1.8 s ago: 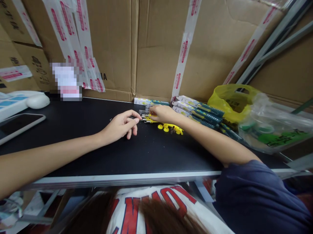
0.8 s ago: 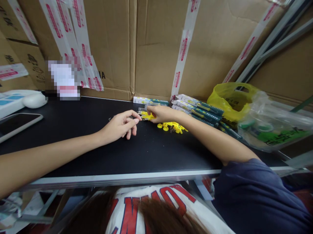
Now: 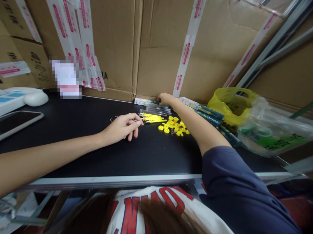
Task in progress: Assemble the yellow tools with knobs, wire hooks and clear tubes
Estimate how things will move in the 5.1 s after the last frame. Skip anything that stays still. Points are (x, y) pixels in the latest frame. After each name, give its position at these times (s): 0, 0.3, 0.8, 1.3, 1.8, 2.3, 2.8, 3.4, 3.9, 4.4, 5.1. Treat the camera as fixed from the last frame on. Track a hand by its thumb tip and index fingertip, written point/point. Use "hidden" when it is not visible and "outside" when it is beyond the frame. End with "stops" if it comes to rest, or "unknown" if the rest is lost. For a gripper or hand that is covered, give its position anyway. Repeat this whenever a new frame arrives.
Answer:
long white and teal carton: (151, 103) (152, 103) (154, 102) (153, 99) (165, 117) hidden hidden hidden hidden hidden (166, 119)
left hand: (142, 123)/(142, 126) (142, 123)/(142, 126) (142, 123)/(142, 126) (139, 119)/(138, 122) (137, 115)/(137, 109) (138, 117)/(139, 112) (139, 117)/(139, 112) (134, 117)/(136, 111) (140, 117)/(138, 114) (140, 119)/(137, 115) (133, 117)/(137, 113)
right hand: (161, 105)/(158, 102) (161, 106)/(158, 102) (161, 105)/(159, 100) (174, 101)/(172, 93) (179, 117)/(175, 109) (178, 118)/(174, 111) (178, 118)/(174, 112) (177, 119)/(174, 112) stops

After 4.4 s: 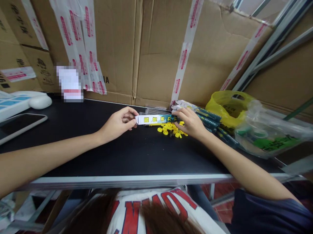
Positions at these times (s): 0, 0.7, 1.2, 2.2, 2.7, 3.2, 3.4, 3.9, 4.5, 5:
left hand: (139, 121)/(137, 117) (133, 119)/(136, 115) (131, 118)/(137, 116) (140, 120)/(137, 117) (138, 121)/(132, 114) (139, 122)/(137, 113) (138, 120)/(136, 114) (136, 116)/(134, 115) (137, 120)/(135, 114) (136, 118)/(135, 117)

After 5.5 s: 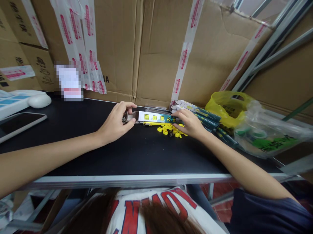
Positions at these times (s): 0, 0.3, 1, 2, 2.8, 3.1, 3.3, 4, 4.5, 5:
left hand: (133, 119)/(136, 109) (135, 119)/(133, 112) (134, 115)/(128, 115) (136, 117)/(141, 115) (136, 120)/(144, 114) (138, 121)/(137, 116) (138, 120)/(137, 119) (138, 125)/(140, 118) stops

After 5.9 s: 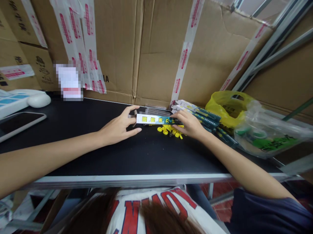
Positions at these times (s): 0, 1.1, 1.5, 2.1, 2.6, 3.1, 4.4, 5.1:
long white and teal carton: (158, 120) (160, 118) (161, 117) (162, 115) (159, 118) (160, 118) (160, 114) (147, 88)
left hand: (141, 130)/(138, 128) (142, 135)/(140, 131) (142, 132)/(144, 127) (142, 132)/(144, 120) (142, 131)/(145, 124) (142, 128)/(145, 123) (138, 124)/(140, 123) (142, 117)/(141, 121)
right hand: (173, 125)/(170, 118) (180, 117)/(175, 110) (179, 117)/(175, 109) (179, 117)/(176, 108) (178, 119)/(173, 111) (178, 119)/(173, 110) (182, 113)/(176, 106) (158, 64)/(151, 64)

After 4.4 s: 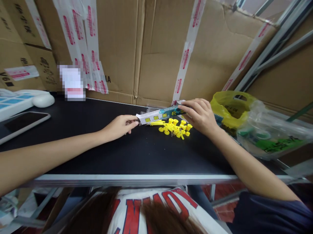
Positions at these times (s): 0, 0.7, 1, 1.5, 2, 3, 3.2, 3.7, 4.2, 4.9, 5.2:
long white and teal carton: (161, 114) (149, 89) (175, 98) (195, 104) (195, 109) (200, 111) stops
yellow spring scale with clear tube: hidden hidden (144, 110) (152, 112) (154, 114) (152, 129) (147, 133) (145, 132) stops
left hand: (140, 124)/(141, 124) (143, 117)/(142, 121) (139, 112)/(134, 123) (135, 110)/(128, 121) (137, 111)/(129, 122) (145, 139)/(152, 123) (146, 143)/(156, 138) (144, 134)/(152, 129) (141, 133)/(149, 129) (141, 132)/(149, 125) (143, 134)/(148, 129)
right hand: (184, 114)/(178, 107) (160, 65)/(153, 64) (192, 92)/(186, 86) (204, 109)/(203, 103) (202, 113)/(203, 110) (160, 126)/(162, 136) (157, 130)/(160, 141) (162, 126)/(168, 141) (160, 130)/(164, 140) (160, 128)/(162, 138) (159, 136)/(162, 137)

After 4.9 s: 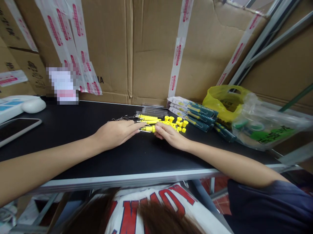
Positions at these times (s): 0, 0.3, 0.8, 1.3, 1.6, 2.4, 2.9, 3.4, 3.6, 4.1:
right hand: (155, 126)/(158, 135) (155, 134)/(158, 135) (155, 135)/(156, 132) (155, 135)/(158, 135) (155, 138)/(159, 137) (157, 134)/(158, 133) (158, 127)/(160, 137) (156, 134)/(158, 134) (158, 132)/(158, 135) (158, 128)/(160, 137)

